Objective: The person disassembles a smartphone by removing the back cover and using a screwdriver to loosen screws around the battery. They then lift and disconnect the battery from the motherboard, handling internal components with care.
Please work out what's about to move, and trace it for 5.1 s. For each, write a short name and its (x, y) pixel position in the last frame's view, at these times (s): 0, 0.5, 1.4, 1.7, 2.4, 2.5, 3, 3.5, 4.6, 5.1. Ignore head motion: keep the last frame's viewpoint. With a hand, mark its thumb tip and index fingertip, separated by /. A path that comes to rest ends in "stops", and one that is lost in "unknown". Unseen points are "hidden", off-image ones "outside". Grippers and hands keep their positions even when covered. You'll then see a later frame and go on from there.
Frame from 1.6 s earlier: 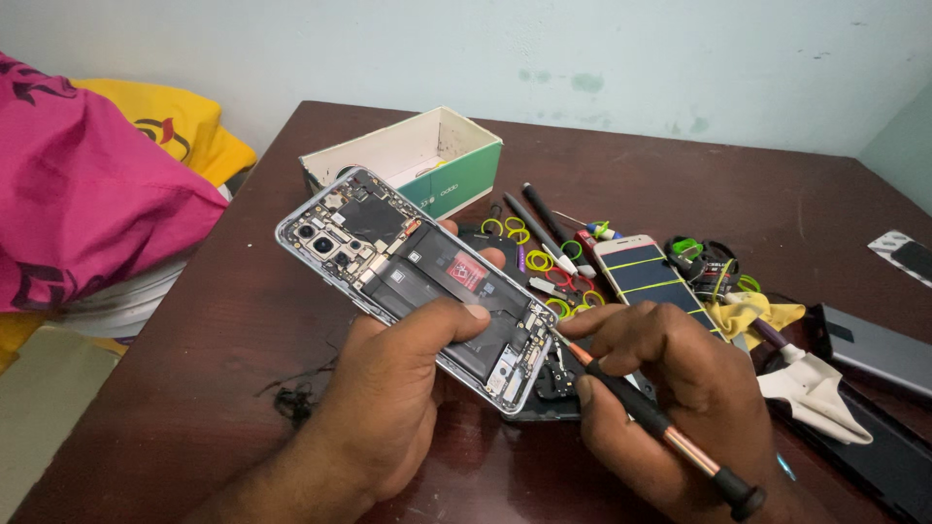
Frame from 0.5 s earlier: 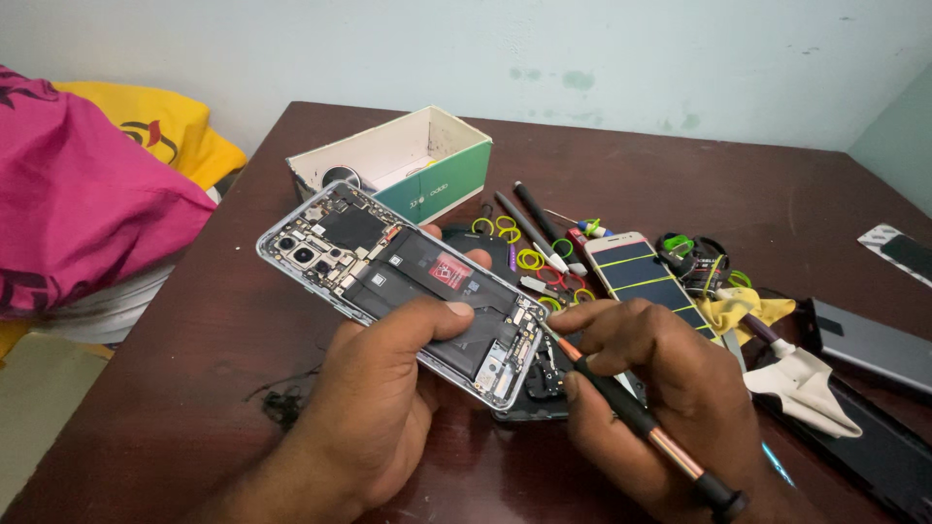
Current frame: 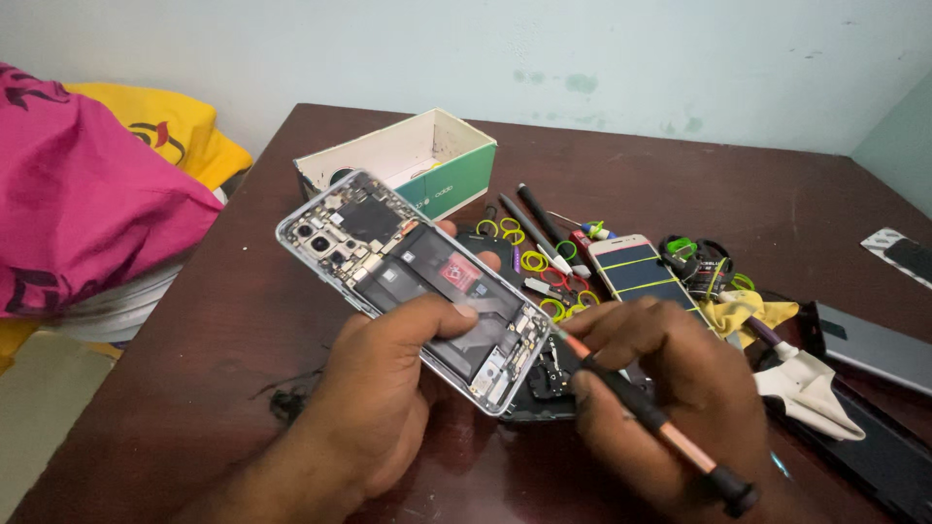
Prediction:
opened smartphone with exposed battery: (415, 291) (465, 291) (459, 294) (443, 293) (455, 282) (451, 282) (455, 285) (454, 287) (457, 289) (445, 280)
black and orange precision screwdriver: (650, 415) (663, 290) (646, 345) (634, 376) (638, 282) (628, 289) (622, 295) (624, 299) (614, 301) (629, 291)
left hand: (460, 309)/(467, 256) (482, 341)/(487, 276) (470, 334)/(474, 262) (450, 319)/(453, 253) (461, 314)/(457, 253) (461, 312)/(456, 250) (464, 314)/(456, 255) (464, 315)/(457, 253) (466, 316)/(456, 251) (456, 301)/(443, 241)
right hand: (584, 381)/(607, 363) (632, 300)/(613, 304) (699, 263)/(654, 280) (608, 367)/(601, 379) (629, 292)/(624, 267) (612, 302)/(614, 269) (601, 314)/(603, 283) (599, 322)/(599, 292) (597, 321)/(590, 294) (604, 313)/(600, 287)

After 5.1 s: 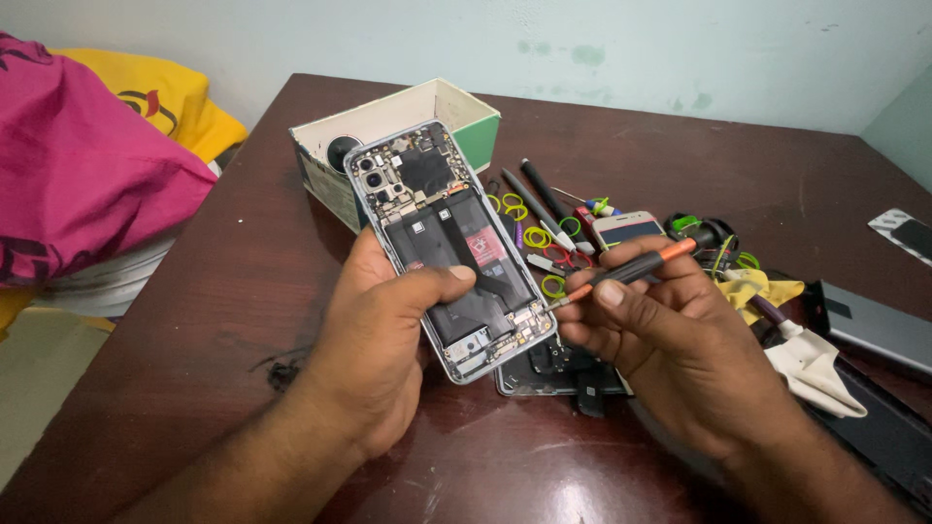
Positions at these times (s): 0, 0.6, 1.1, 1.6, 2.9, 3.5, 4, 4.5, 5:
black and orange precision screwdriver: (638, 266) (638, 268) (631, 271) (633, 269) (656, 266) (669, 260) (651, 274) (647, 280) (644, 283)
right hand: (611, 288)/(608, 263) (612, 281)/(609, 258) (608, 288)/(606, 265) (606, 290)/(603, 265) (619, 285)/(621, 254) (640, 266)/(631, 251) (625, 289)/(617, 272) (619, 295)/(612, 278) (645, 275)/(627, 276)

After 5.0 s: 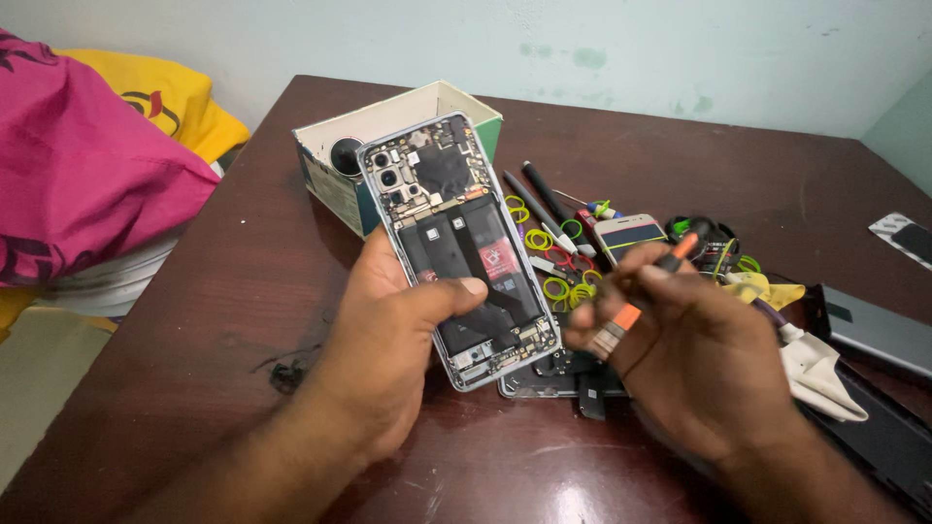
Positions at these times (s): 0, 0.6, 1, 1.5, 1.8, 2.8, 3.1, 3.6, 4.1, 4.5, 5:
opened smartphone with exposed battery: (459, 252) (466, 261) (466, 273) (480, 287) (479, 294) (482, 288) (488, 298) (480, 300) (470, 300) (477, 308) (476, 312)
black and orange precision screwdriver: (648, 287) (608, 343) (599, 370) (589, 385) (584, 385) (616, 367) (607, 387) (592, 379) (584, 392) (583, 405) (585, 394)
left hand: (475, 285)/(461, 214) (485, 297)/(468, 218) (485, 300)/(474, 229) (494, 316)/(487, 241) (494, 311)/(492, 259) (495, 312)/(491, 248) (498, 321)/(495, 257) (491, 310)/(491, 267) (483, 311)/(483, 270) (491, 310)/(491, 281) (488, 317)/(487, 287)
right hand: (649, 279)/(632, 280) (555, 368)/(551, 315) (582, 376)/(551, 340) (570, 396)/(555, 365) (570, 396)/(565, 365) (574, 400)/(560, 370) (583, 410)/(555, 380) (575, 389)/(563, 357) (569, 400)/(554, 362) (573, 414)/(561, 373) (585, 404)/(552, 368)

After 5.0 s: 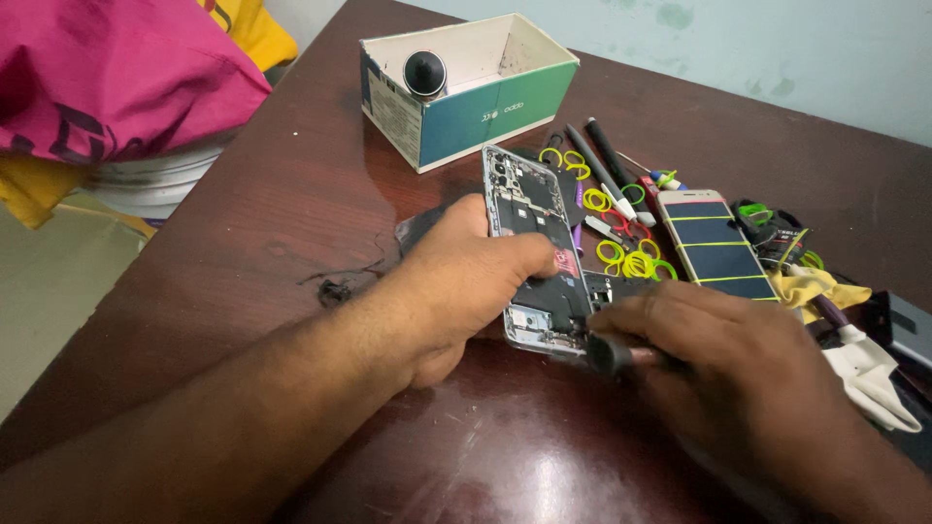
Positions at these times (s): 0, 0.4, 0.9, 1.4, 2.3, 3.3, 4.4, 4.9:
opened smartphone with exposed battery: (539, 255) (547, 256) (550, 255) (549, 248) (554, 246) (565, 176) (564, 142) (560, 169)
black and orange precision screwdriver: (641, 357) (667, 344) (670, 363) (668, 354) (671, 353) (819, 237) (701, 298) (732, 284)
left hand: (556, 261)/(551, 232) (560, 263)/(572, 241) (560, 262)/(565, 242) (559, 262)/(568, 228) (561, 261)/(573, 222) (569, 205)/(570, 123) (599, 199)/(583, 97) (595, 205)/(629, 206)
right hand: (637, 366)/(609, 325) (663, 355)/(618, 320) (654, 386)/(620, 347) (643, 372)/(619, 334) (650, 376)/(616, 334) (840, 204)/(764, 200) (634, 302)/(617, 265) (679, 280)/(647, 247)

